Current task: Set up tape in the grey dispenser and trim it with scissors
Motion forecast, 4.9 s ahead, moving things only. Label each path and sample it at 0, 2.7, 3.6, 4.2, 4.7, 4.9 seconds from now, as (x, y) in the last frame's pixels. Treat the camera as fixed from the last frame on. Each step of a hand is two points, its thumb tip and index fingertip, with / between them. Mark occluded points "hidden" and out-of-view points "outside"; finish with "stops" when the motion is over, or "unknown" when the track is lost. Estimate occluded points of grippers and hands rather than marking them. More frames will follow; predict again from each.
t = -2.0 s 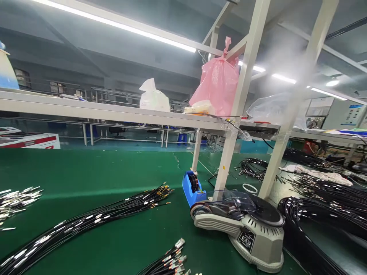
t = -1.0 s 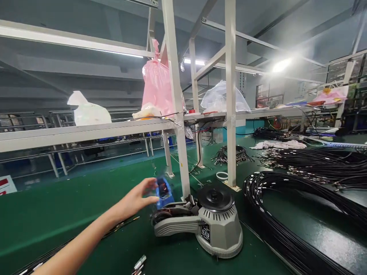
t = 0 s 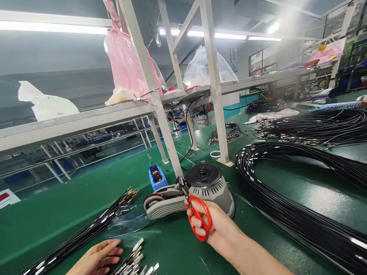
red-handled scissors: (197, 212) (191, 274) (193, 272) stops
right hand: (191, 200)/(189, 202) (212, 240)/(210, 242) (214, 226)/(213, 235) (218, 227)/(217, 236) (223, 227)/(222, 235) (222, 227)/(221, 237)

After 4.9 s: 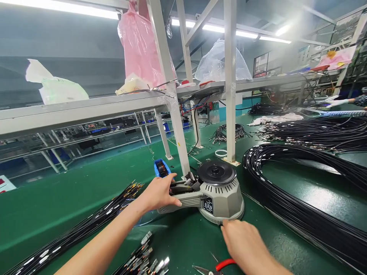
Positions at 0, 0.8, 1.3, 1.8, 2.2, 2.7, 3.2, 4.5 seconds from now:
right hand: (232, 224)/(230, 234) (235, 221)/(232, 232) (233, 224)/(231, 235) (230, 223)/(228, 234) (235, 223)/(234, 234) (232, 224)/(229, 233) (233, 224)/(230, 234) (225, 223)/(222, 231)

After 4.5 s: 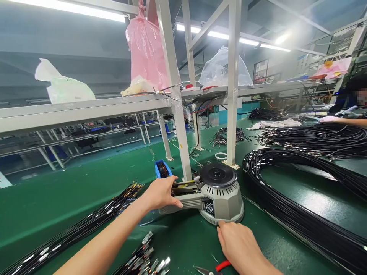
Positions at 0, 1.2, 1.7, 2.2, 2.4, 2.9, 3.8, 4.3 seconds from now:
red-handled scissors: (220, 267) (220, 267) (220, 267) (217, 238) (216, 222) (204, 210) (199, 207) (197, 206)
right hand: (225, 225)/(222, 232) (237, 224)/(233, 234) (233, 237)/(233, 246) unknown

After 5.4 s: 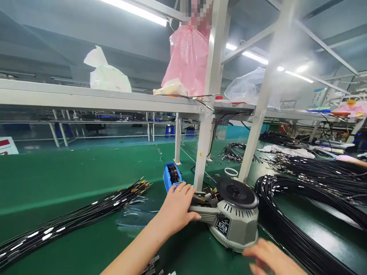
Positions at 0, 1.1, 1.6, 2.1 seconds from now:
left hand: (198, 216)/(196, 190) (199, 221)/(195, 195) (202, 224)/(198, 200) (203, 224)/(199, 201)
right hand: (240, 258)/(234, 243) (215, 188)/(218, 190) (221, 188)/(223, 189) (225, 189)/(224, 187)

